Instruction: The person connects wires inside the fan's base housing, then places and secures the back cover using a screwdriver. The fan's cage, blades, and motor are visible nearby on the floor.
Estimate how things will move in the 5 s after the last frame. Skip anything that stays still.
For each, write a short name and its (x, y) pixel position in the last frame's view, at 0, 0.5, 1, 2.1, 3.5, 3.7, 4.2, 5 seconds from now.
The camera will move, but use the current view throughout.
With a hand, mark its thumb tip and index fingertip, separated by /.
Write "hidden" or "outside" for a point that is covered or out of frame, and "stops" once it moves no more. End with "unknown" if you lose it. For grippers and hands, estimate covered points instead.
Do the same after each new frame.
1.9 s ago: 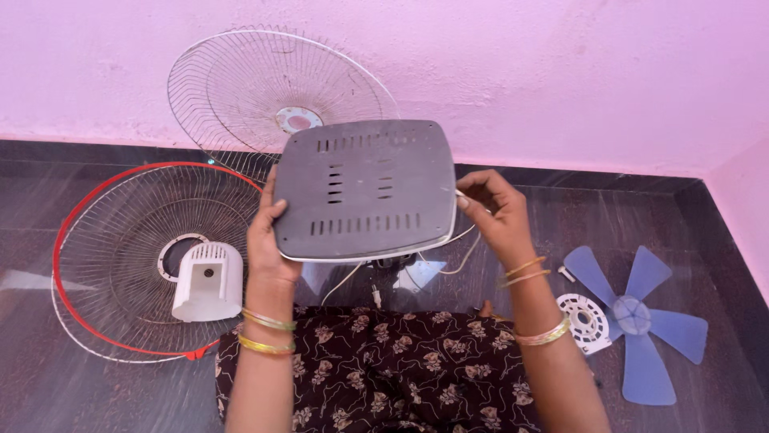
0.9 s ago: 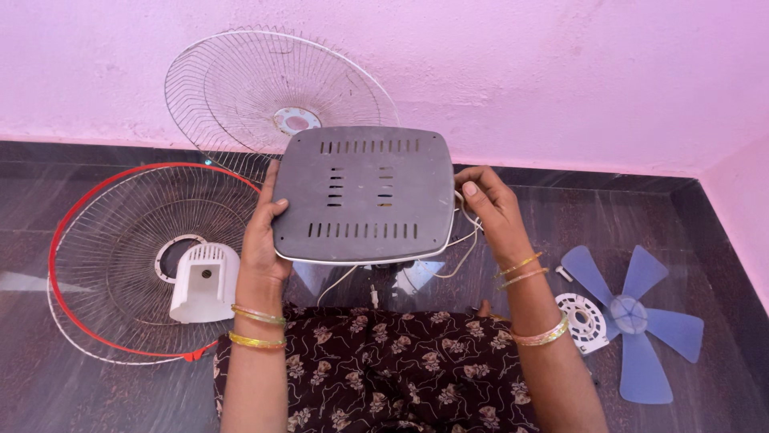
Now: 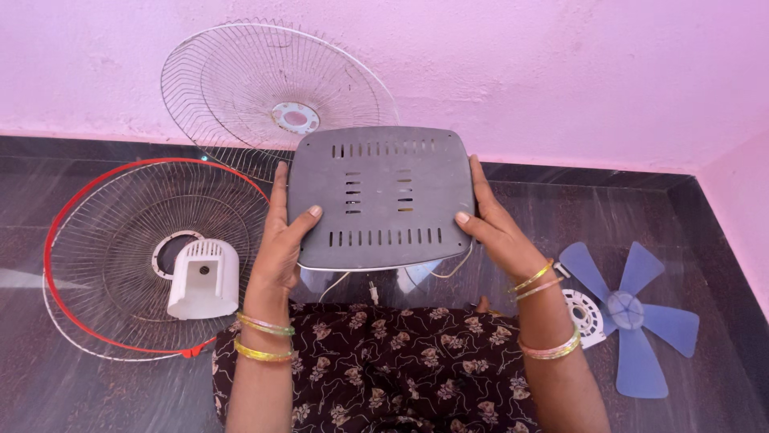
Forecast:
fan base with grey vented cover: (380, 197) (387, 207) (386, 228) (403, 262) (413, 294) (409, 292) (406, 289) (418, 286)
left hand: (318, 211)/(287, 167) (330, 223)/(297, 180) (332, 252)/(288, 201) (341, 262)/(328, 235) (352, 282)/(342, 255) (348, 283)/(337, 251) (345, 281)/(335, 252) (359, 275)/(350, 249)
right hand: (458, 219)/(473, 161) (467, 227)/(475, 165) (470, 239)/(475, 182) (491, 267)/(491, 206) (490, 267)/(488, 231) (484, 267)/(484, 231) (480, 249)/(472, 228) (487, 230)/(474, 224)

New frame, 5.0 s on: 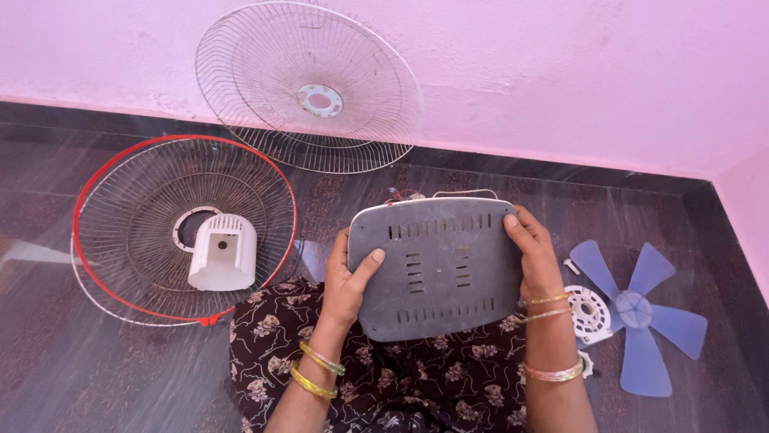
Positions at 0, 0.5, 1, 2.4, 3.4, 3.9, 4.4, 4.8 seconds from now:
fan base with grey vented cover: (436, 269) (437, 261) (444, 241) (440, 229) (460, 252) stops
small black rubber foot: hidden hidden hidden hidden (524, 248) (459, 233) (387, 217) (385, 216)
left hand: (380, 254)/(371, 229) (377, 247)/(367, 223) (389, 237)/(373, 212) (385, 233)/(374, 207) (408, 240)/(393, 222) (407, 239)/(390, 218) (403, 240)/(388, 212) (402, 237)/(368, 204)
right hand: (508, 218)/(494, 212) (538, 226)/(531, 207) (608, 306)/(602, 292) (577, 347)/(580, 338) (540, 252)/(530, 239) (426, 215)/(419, 213) (387, 222)/(389, 211) (384, 227)/(381, 205)

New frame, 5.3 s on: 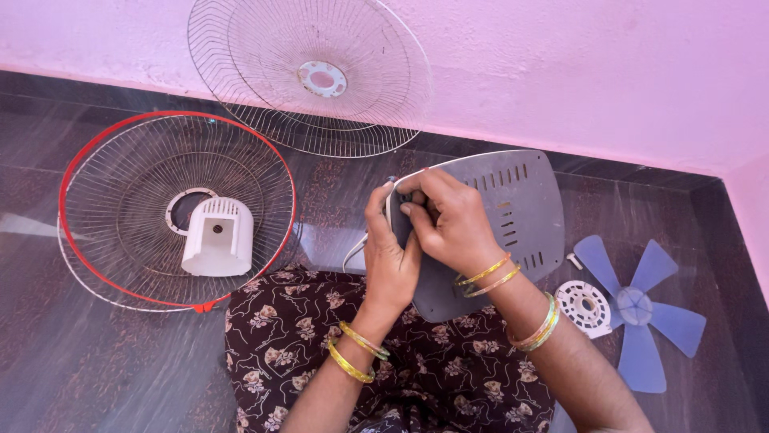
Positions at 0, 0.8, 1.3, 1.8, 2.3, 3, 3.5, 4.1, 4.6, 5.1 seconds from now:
fan base with grey vented cover: (479, 233) (477, 249) (474, 249) (477, 247) (478, 247) (478, 249) (479, 248) (478, 240) (470, 202) (467, 167)
small black rubber foot: (406, 197) (407, 211) (404, 212) (405, 208) (407, 206) (409, 204) (413, 205) (408, 194) (392, 150) (382, 109)
small metal screw: hidden hidden hidden hidden hidden (496, 227) hidden hidden hidden (383, 107)
left hand: (421, 223)/(385, 184) (415, 242)/(395, 207) (425, 239)/(401, 210) (425, 235)/(402, 206) (427, 233)/(403, 204) (427, 232)/(405, 202) (430, 234)/(407, 203) (422, 224)/(399, 190) (404, 184)/(378, 143) (380, 119)/(370, 100)
right hand: (409, 207)/(406, 189) (409, 222)/(402, 204) (481, 202)/(474, 180) (553, 222)/(551, 201) (551, 212)/(531, 232) (506, 235)/(506, 225) (472, 220)/(473, 217) (423, 199)/(411, 181) (403, 153)/(395, 145) (394, 108)/(391, 99)

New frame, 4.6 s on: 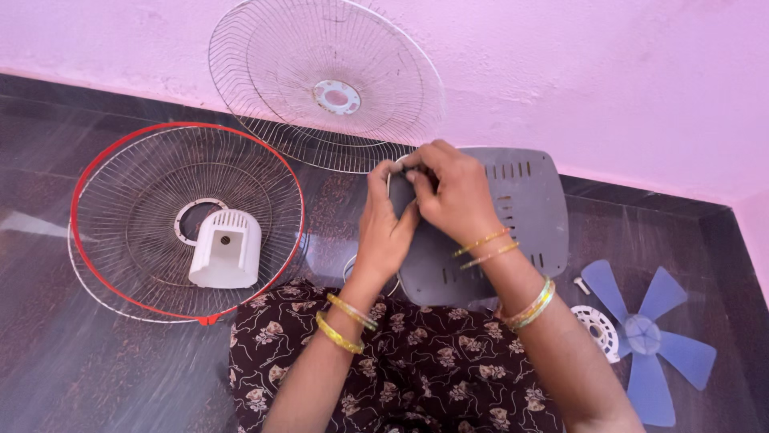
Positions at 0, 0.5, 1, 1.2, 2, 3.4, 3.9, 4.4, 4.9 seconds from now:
fan base with grey vented cover: (481, 224) (478, 189) (480, 178) (480, 177) stops
small black rubber foot: (405, 170) (396, 130) (399, 114) (402, 111) (394, 110) (400, 111) (397, 112) (404, 115) (404, 112)
small metal screw: hidden (397, 127) (401, 111) (404, 108) (396, 107) (402, 110) (400, 109) (403, 110) (407, 111)
left hand: (415, 203)/(391, 163) (393, 139)/(384, 121) (401, 120)/(393, 108) (401, 119)/(393, 108) (400, 117)/(391, 103) (402, 116)/(395, 106) stops
right hand: (416, 173)/(408, 165) (408, 129)/(405, 120) (410, 117)/(408, 107) (415, 110)/(411, 99) (406, 112)/(404, 103) (413, 110)/(409, 102) (412, 112)/(405, 101) (420, 115)/(408, 98) (420, 116)/(416, 108)

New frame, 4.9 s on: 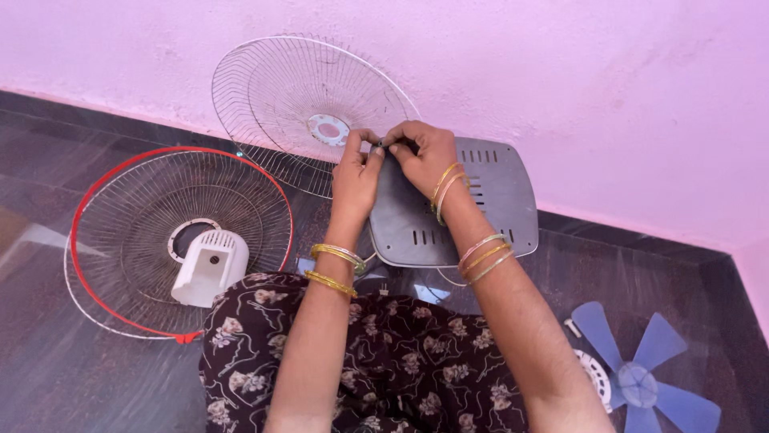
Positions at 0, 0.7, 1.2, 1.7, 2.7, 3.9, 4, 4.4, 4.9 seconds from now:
small black rubber foot: (380, 144) (383, 141) (389, 143) (389, 145) (383, 145) (396, 152) stops
yellow screwdriver: hidden hidden hidden hidden hidden (457, 152) (446, 144) (426, 131) (424, 130)
left hand: (380, 151)/(373, 142) (382, 147)/(376, 135) (387, 145)/(382, 136) (387, 147)/(383, 137) (384, 149)/(379, 138) (395, 157)/(390, 145) stops
right hand: (394, 148)/(390, 141) (400, 143)/(392, 135) (427, 151)/(423, 140) (596, 284)/(591, 273) (529, 391)/(530, 369) (475, 159)/(469, 140) (470, 150)/(460, 132) (445, 129)/(429, 117) (443, 129)/(426, 117)

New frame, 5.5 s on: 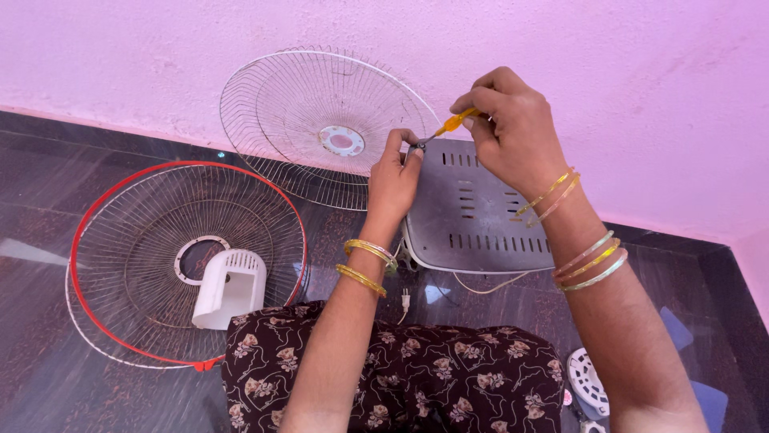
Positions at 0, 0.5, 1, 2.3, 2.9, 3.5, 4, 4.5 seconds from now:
yellow screwdriver: (454, 123) (454, 115) (450, 110) (442, 111) (439, 114) (436, 116) (442, 109) (434, 119)
right hand: (477, 119)/(458, 109) (470, 111)/(464, 86) (454, 97)/(462, 80) (450, 92)/(441, 74) (434, 77)/(459, 85) (423, 79)/(440, 84) (459, 89)/(452, 82) (418, 88)/(457, 102)

